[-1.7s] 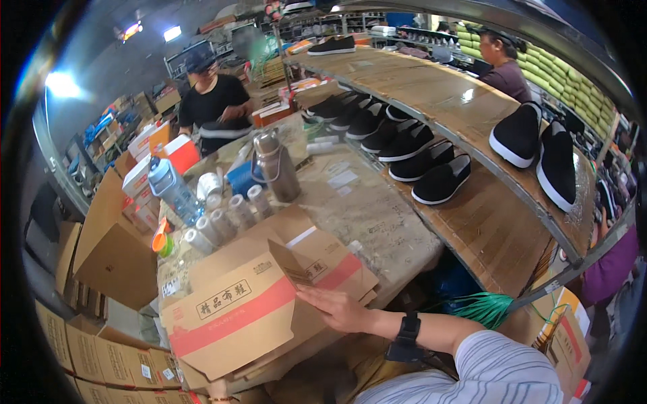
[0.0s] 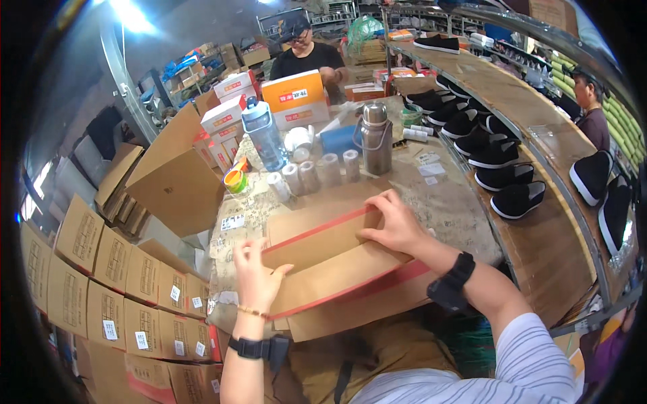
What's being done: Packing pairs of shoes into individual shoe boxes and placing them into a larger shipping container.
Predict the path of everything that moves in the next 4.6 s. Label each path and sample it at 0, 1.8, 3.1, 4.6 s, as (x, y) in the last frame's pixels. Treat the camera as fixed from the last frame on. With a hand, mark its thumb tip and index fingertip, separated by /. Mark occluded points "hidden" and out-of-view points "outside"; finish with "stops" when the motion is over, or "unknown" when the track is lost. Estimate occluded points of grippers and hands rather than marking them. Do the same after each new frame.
brown shoe box with red stripe: (329, 261) (354, 220) (349, 241) outside
black slip-on shoe: (503, 177) (384, 185) hidden hidden
black slip-on shoe: (518, 200) (464, 221) hidden hidden
left hand: (284, 264)/(262, 241) (380, 230)/(357, 200) (316, 270)/(314, 236) outside
right hand: (367, 231)/(372, 202) (456, 227)/(437, 220) (409, 240)/(380, 199) (306, 338)/(280, 309)

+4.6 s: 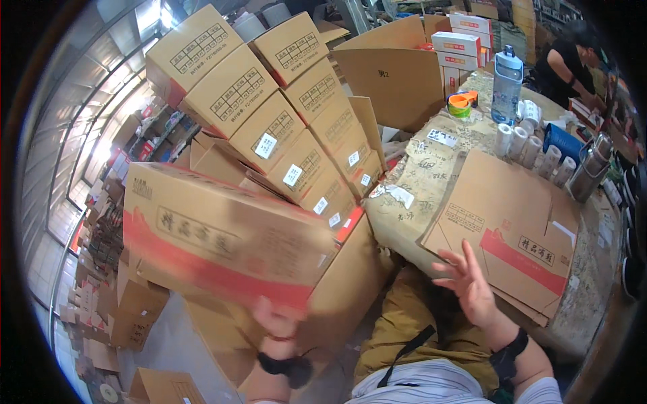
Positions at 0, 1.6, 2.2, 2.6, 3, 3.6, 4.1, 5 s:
brown shoe box with red stripe: (505, 232) (525, 225) (545, 221) (532, 226) (552, 237) (545, 226) (544, 233) (527, 212)
black slip-on shoe: hidden hidden hidden hidden hidden (629, 279) (632, 268) (608, 264)
black slip-on shoe: hidden hidden hidden hidden hidden (634, 250) (606, 272) (537, 242)
left hand: (264, 288)/(279, 260) (426, 232)/(422, 205) (498, 210)/(490, 161) (485, 200)/(484, 173) (496, 203)/(503, 165) (504, 237)/(515, 207) (508, 232)/(516, 206) (509, 247)/(526, 241)
right hand: (473, 283)/(460, 241) (544, 302)/(561, 283) (551, 224)/(555, 211) (561, 234)/(572, 209) (580, 233)/(589, 216) unknown

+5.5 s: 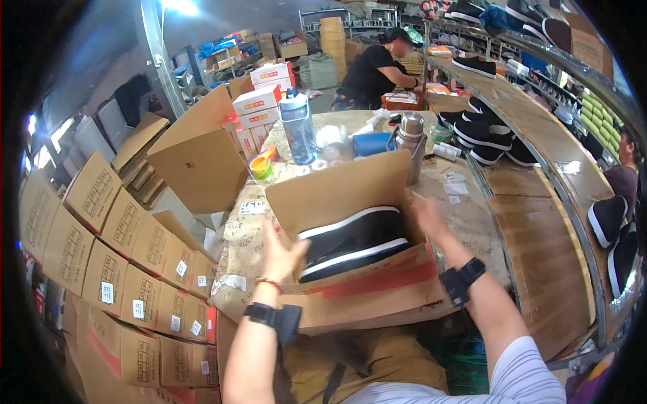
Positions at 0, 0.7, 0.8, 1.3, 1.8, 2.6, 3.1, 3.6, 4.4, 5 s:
brown shoe box with red stripe: (349, 230) (352, 243) (360, 243) (363, 275) outside hidden hidden hidden hidden hidden
stack of flat shoe boxes: (359, 305) (359, 305) (359, 305) (359, 305) (359, 305) (359, 305) (361, 259) (359, 263) (361, 262) (365, 277)
left hand: (304, 241)/(279, 215) (330, 280)/(323, 232) (339, 277)/(331, 230) (330, 326)/(293, 301) outside (256, 375)/(233, 354) (272, 306)/(258, 284) (255, 292)/(249, 284) (246, 287)/(254, 286) (250, 304)/(252, 300)
right hand: (413, 206)/(408, 198) (394, 260)/(367, 216) (400, 259)/(375, 214) (436, 271)/(416, 255) outside (384, 327)/(382, 317) (413, 298)/(423, 271) (426, 271)/(422, 268) (426, 268)/(413, 266) (420, 272)/(414, 268)

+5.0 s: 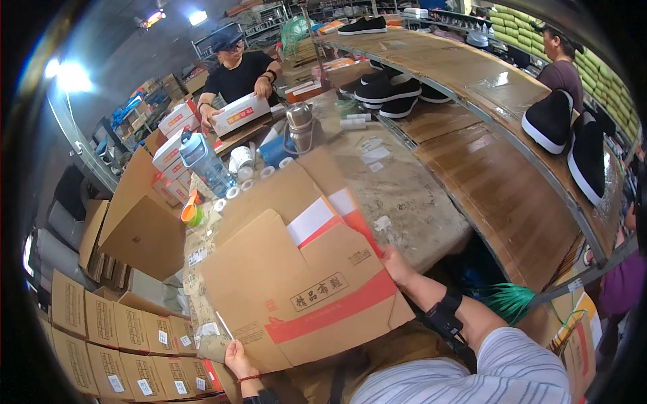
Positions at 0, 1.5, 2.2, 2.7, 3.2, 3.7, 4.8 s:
stack of flat shoe boxes: (303, 283) hidden (417, 315) stops
white and orange shoe box: (321, 210) (305, 256) (302, 248) (286, 245) (294, 254) (287, 258) (308, 246)
left hand: (234, 340)/(236, 336) (246, 313)/(244, 309) (242, 282)/(229, 269) (228, 259)/(217, 243) (248, 271)/(239, 246) (233, 262)/(220, 246) (356, 292)/(348, 268)
right hand: (363, 255)/(356, 252) (358, 264)/(370, 225) (376, 245)/(355, 225) (300, 251)/(305, 244) (328, 239)/(322, 193) (333, 223)/(338, 203) (372, 238)/(382, 228)

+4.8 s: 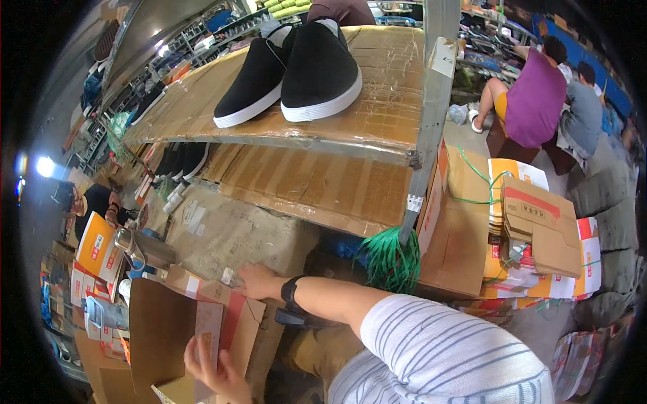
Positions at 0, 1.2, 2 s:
left hand: (220, 353)/(200, 339) (368, 320)/(371, 303) (325, 275)/(331, 272)

